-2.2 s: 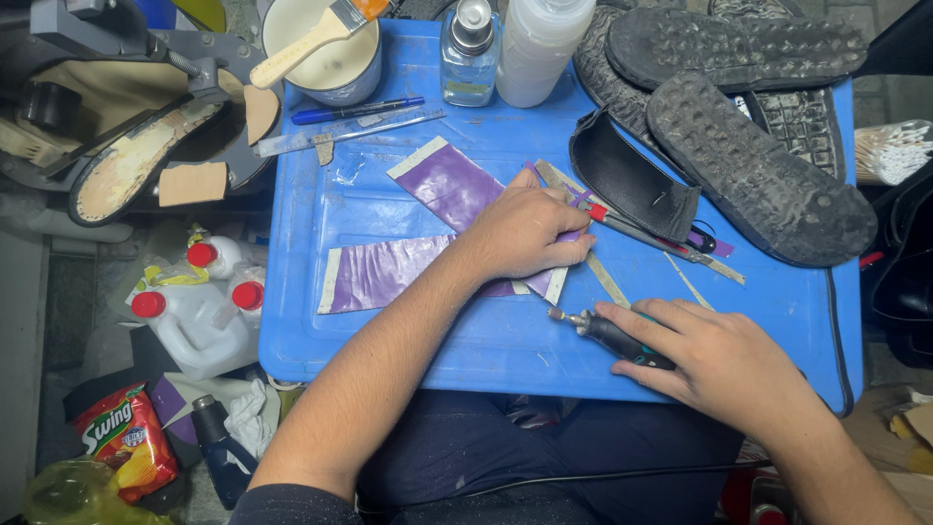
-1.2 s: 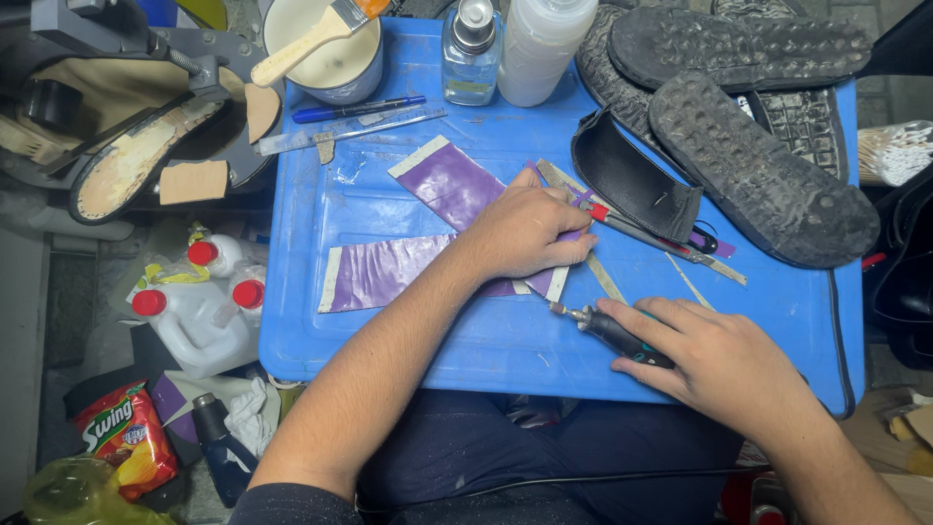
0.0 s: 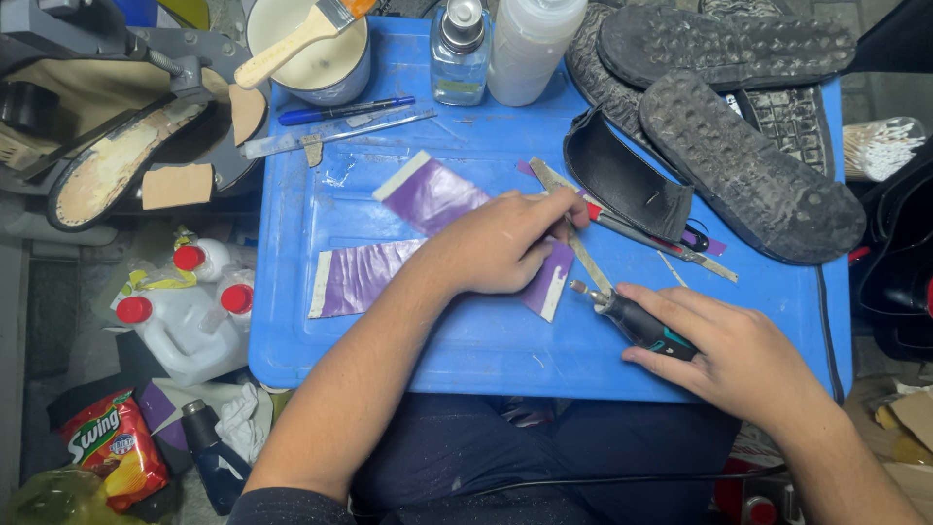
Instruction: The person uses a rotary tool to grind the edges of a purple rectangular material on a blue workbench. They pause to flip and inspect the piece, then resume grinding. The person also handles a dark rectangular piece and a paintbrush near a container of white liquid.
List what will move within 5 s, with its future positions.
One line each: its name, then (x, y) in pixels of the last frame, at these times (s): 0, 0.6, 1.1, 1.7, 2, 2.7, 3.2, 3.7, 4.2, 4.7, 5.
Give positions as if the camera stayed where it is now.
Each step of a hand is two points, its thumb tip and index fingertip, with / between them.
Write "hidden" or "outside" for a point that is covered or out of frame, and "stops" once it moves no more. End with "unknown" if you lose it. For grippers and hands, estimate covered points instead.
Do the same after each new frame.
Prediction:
teal and black rotary tool: (653, 330) (647, 333) (631, 321) (625, 322) (623, 321) (624, 326) (625, 324) stops
purple strip with cream ends and dark backing: (474, 233) (462, 252) stops
left hand: (544, 248)/(578, 221) (538, 285)/(540, 265) (541, 269)/(544, 261) (540, 269)/(540, 265) (540, 268)/(540, 266) (541, 267)/(542, 265) (541, 267)/(543, 265) (540, 266)/(538, 234) (540, 268)/(531, 238) stops
right hand: (623, 362)/(616, 287) (617, 368)/(609, 289) (604, 352)/(592, 276) (597, 350)/(588, 276) (597, 350)/(586, 277) (595, 354)/(583, 283) (598, 348)/(589, 277) (596, 350)/(589, 278) (598, 346)/(595, 275) stops

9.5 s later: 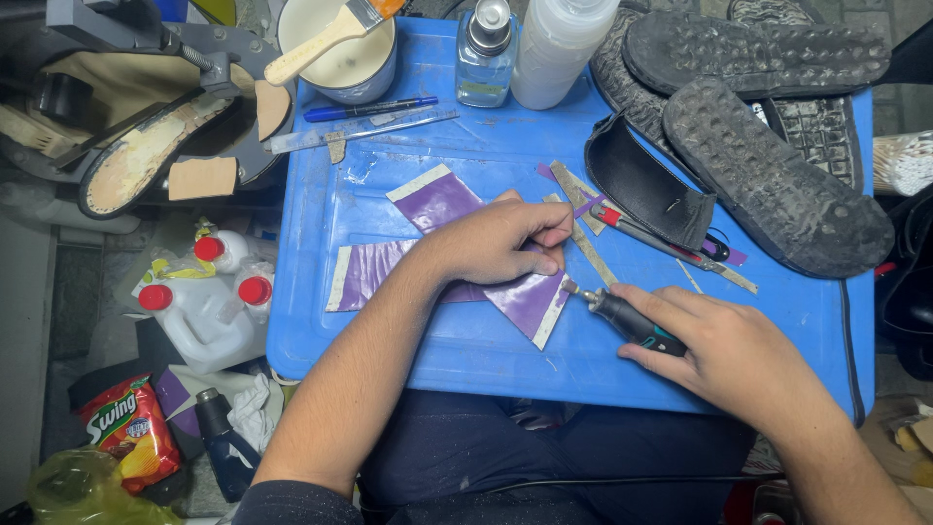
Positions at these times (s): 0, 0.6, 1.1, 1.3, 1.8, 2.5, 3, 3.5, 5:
left hand: (558, 271)/(537, 245) (558, 270)/(542, 249) (556, 271)/(564, 256) (555, 270)/(567, 253) (557, 269)/(566, 252) (558, 268)/(565, 251) stops

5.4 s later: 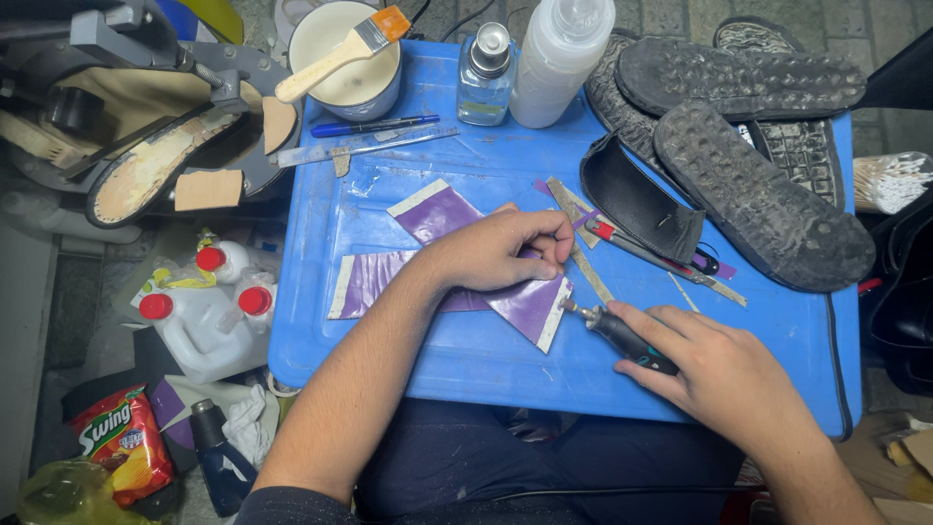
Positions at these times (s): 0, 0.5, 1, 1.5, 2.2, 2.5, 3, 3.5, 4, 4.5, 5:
right hand: (614, 369)/(608, 300) (613, 375)/(601, 308) (615, 372)/(604, 305) (616, 368)/(610, 299) (622, 357)/(630, 284) (616, 365)/(612, 296) (622, 354)/(632, 284) (618, 359)/(616, 290) (614, 361)/(614, 291) (613, 358)/(616, 287) (615, 364)/(611, 295)

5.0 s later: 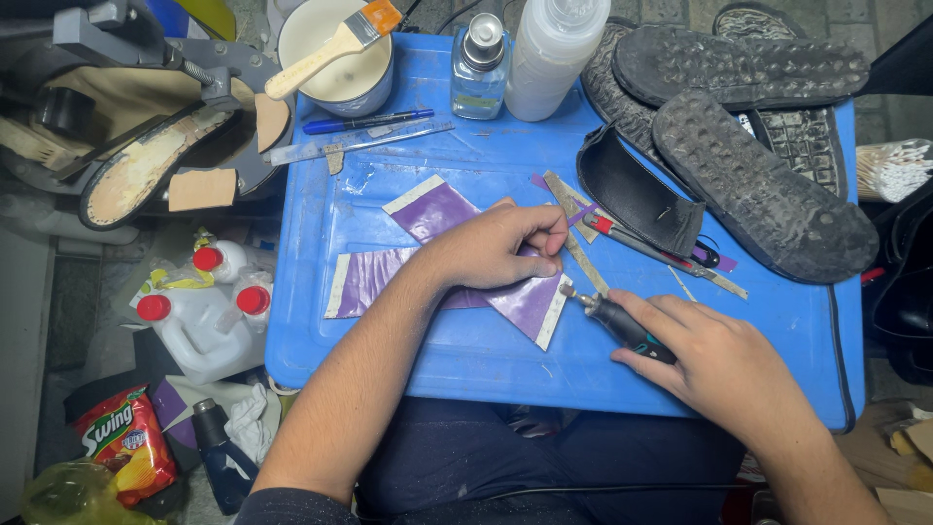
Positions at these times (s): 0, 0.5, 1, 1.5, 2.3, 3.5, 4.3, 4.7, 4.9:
teal and black rotary tool: (640, 334) (641, 331) (638, 340) (638, 334) (636, 342) (651, 348) (655, 289) (631, 308) (581, 322)
purple strip with cream ends and dark backing: (477, 258) (478, 257) (477, 257) (476, 255) (476, 254) (484, 243) (444, 214) stops
left hand: (557, 271)/(547, 251) (557, 272)/(548, 251) (557, 270)/(547, 250) (556, 270)/(547, 249) (556, 268)/(546, 247) (561, 240)/(572, 241) (517, 180)/(519, 163) (615, 406)/(589, 310) (567, 426)/(553, 318)
right hand: (612, 359)/(608, 289) (613, 354)/(614, 285) (609, 363)/(602, 297) (617, 358)/(607, 288) (615, 365)/(596, 301) (630, 382)/(616, 309) (694, 270)/(640, 211) (691, 303)/(652, 228) (643, 311)/(608, 232)

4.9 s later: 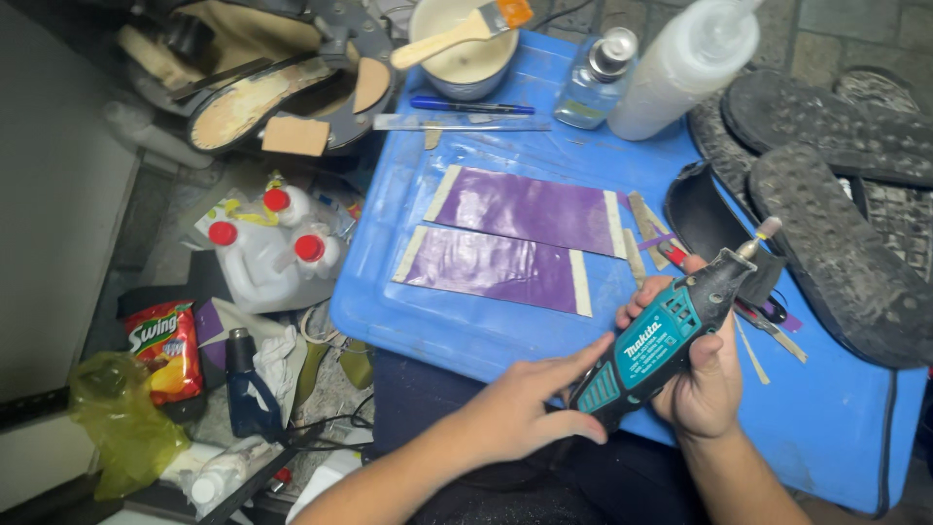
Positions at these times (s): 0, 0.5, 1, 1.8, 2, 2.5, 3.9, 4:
teal and black rotary tool: (659, 337) (505, 336) (332, 349) (327, 354) (333, 352) stops
purple strip with cream ends and dark backing: (526, 210) (526, 210) (526, 210) (497, 202) (511, 172) (624, 220) (423, 343) (444, 352)
left hand: (602, 439)/(609, 331) (459, 417)/(499, 349) (396, 421)/(422, 352) (359, 371)/(323, 364) (366, 361)/(334, 363) (330, 364)/(324, 376) (305, 259)/(340, 218) (342, 277)/(348, 230)
right hand: (715, 344)/(691, 260) (578, 293)/(535, 244) (398, 331)/(409, 250) (520, 222)/(496, 164) (537, 185)/(537, 157) (629, 243)/(631, 217) (415, 384)/(389, 309) (419, 381)/(394, 316)

